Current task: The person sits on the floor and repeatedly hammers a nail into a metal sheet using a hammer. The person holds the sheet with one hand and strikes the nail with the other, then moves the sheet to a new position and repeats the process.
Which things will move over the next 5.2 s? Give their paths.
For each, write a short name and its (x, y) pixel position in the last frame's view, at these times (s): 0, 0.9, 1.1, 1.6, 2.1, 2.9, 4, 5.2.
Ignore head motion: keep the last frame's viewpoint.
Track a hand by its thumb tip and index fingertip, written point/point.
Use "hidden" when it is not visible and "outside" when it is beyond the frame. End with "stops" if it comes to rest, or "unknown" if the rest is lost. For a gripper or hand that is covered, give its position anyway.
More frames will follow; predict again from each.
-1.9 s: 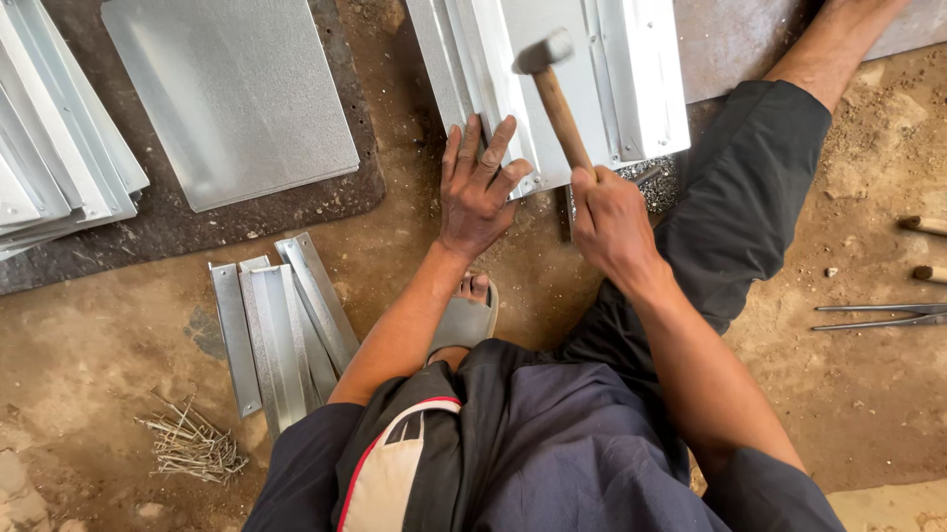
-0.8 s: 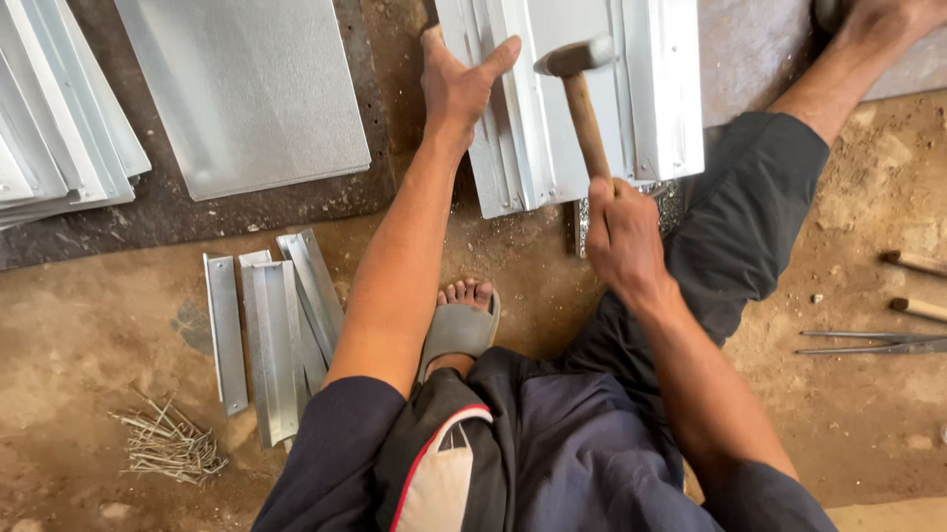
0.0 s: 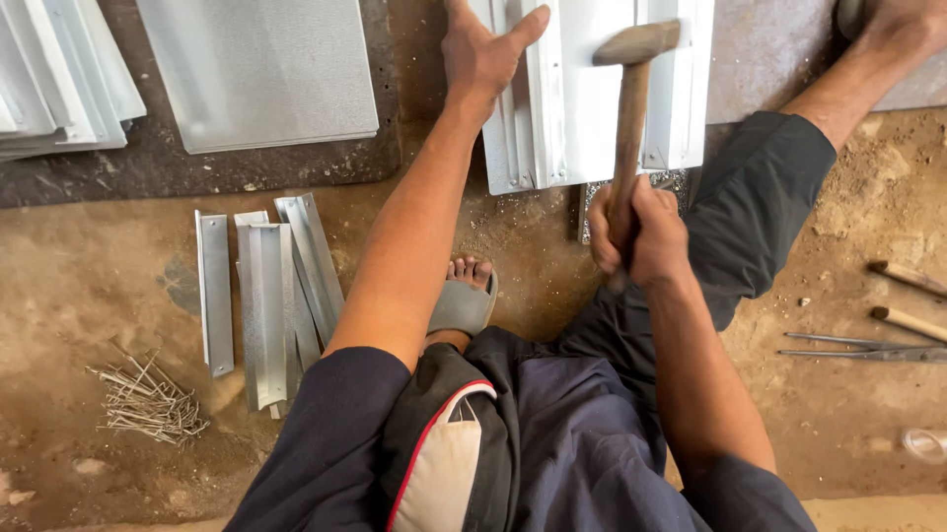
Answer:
wooden-handled hammer: (630, 126) (588, 116) (718, 88) (640, 191) (554, 274) (554, 274) (554, 274) (590, 194)
metal panel with riveted rails: (595, 66) (596, 57) (597, 59) (594, 60) (590, 100) (547, 51) (567, 77) (546, 91)
left hand: (545, 19)/outside (549, 20)/outside (549, 23)/outside (544, 20)/outside (532, 88)/(530, 16) (564, 156)/(560, 118) (522, 144)/(541, 142) (524, 158)/(526, 162)
right hand: (636, 166)/(610, 209) (600, 149)/(601, 181) (668, 185)/(652, 233) (622, 252)/(622, 284) (587, 250)/(603, 259) (616, 214)/(613, 216) (565, 182)/(570, 166) (596, 248)/(597, 268)

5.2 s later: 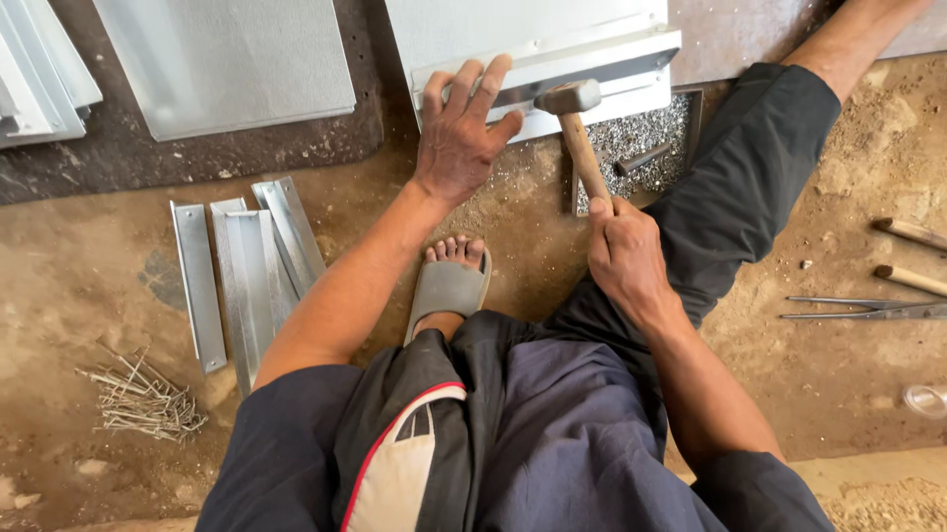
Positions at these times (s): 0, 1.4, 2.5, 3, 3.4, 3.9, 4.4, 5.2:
wooden-handled hammer: (583, 152) (605, 169) (538, 245) stops
metal panel with riveted rails: (530, 37) (534, 35) (531, 21) (436, 28) (452, 30) (446, 51) (458, 56) (462, 59)
left hand: (510, 116)/(512, 120) (503, 114)/(506, 118) (501, 115)/(502, 68) (571, 77)/(537, 14) (575, 115)/(547, 66) (532, 119)/(546, 80) (523, 100)/(553, 76) (539, 117)/(553, 77)
right hand: (591, 210)/(594, 232) (579, 211)/(583, 231) (567, 224)/(583, 213) (591, 181)/(590, 179) (598, 168)/(607, 173) (600, 166)/(598, 158) (566, 145)/(567, 136) (599, 117)/(594, 102)

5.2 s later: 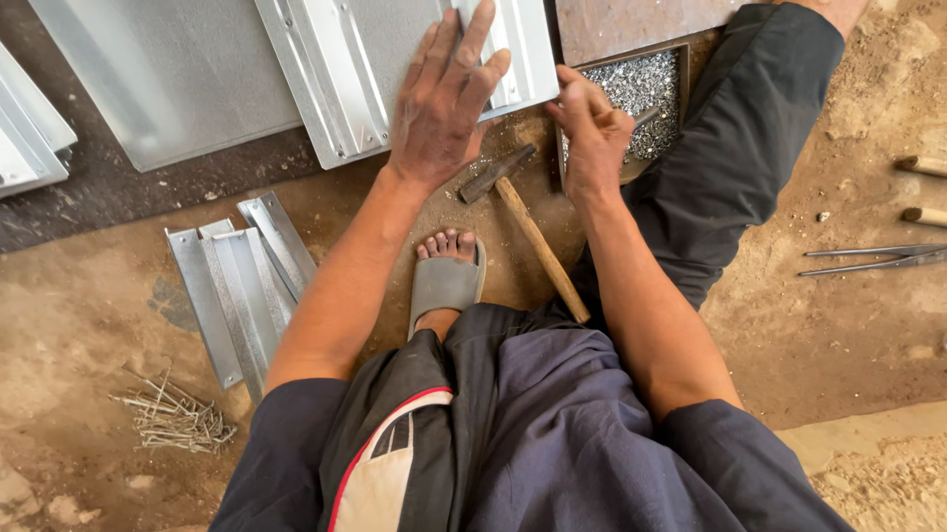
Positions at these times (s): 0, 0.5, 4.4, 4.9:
wooden-handled hammer: (530, 231) (530, 231) (563, 237) (539, 236)
right hand: (565, 92)/(559, 75) (552, 95)/(556, 77) (556, 271)/(583, 296) (574, 166)/(575, 172)

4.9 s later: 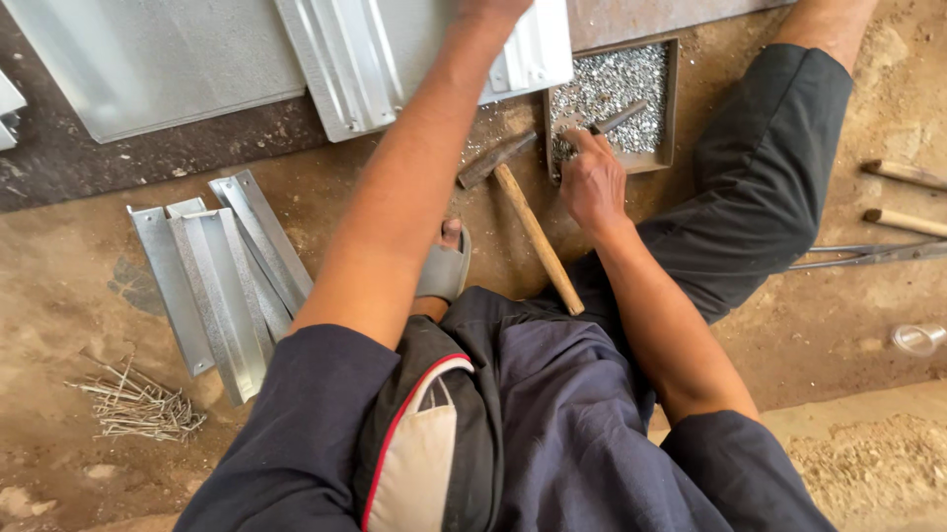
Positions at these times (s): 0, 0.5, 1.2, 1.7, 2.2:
right hand: (566, 153)/(567, 159) (592, 123)/(594, 145) (515, 112)/(518, 99) (512, 86)/(506, 78) (564, 83)/(557, 65)

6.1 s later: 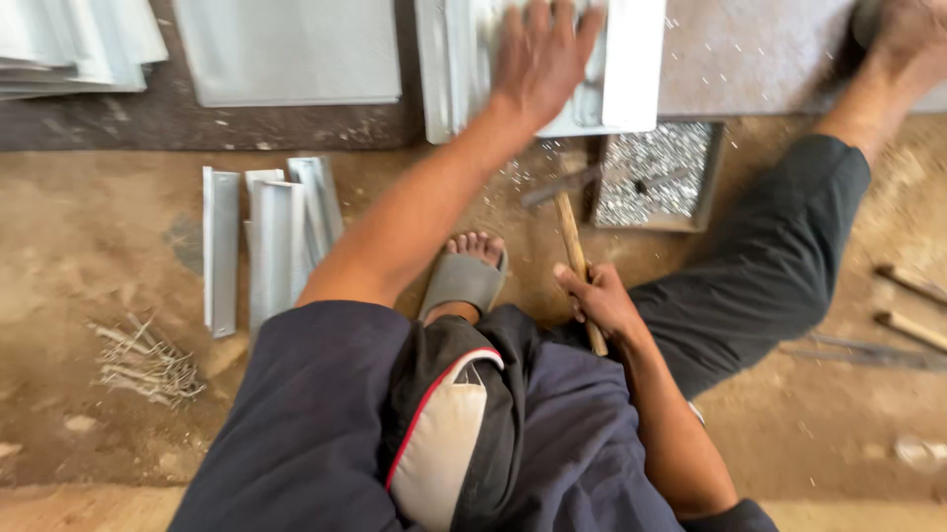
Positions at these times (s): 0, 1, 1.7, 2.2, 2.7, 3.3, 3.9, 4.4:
flat metal sheet: (289, 33) (289, 33) (289, 33) (289, 33) (289, 33) (411, 40) (577, 63) (601, 59)
right hand: (563, 265)/(573, 295) (546, 241)/(566, 266) (526, 230)/(538, 242) (531, 234)/(559, 248) (552, 231)/(570, 234) (467, 96)/(459, 100) (659, 109)/(649, 110) (590, 229)/(597, 213)

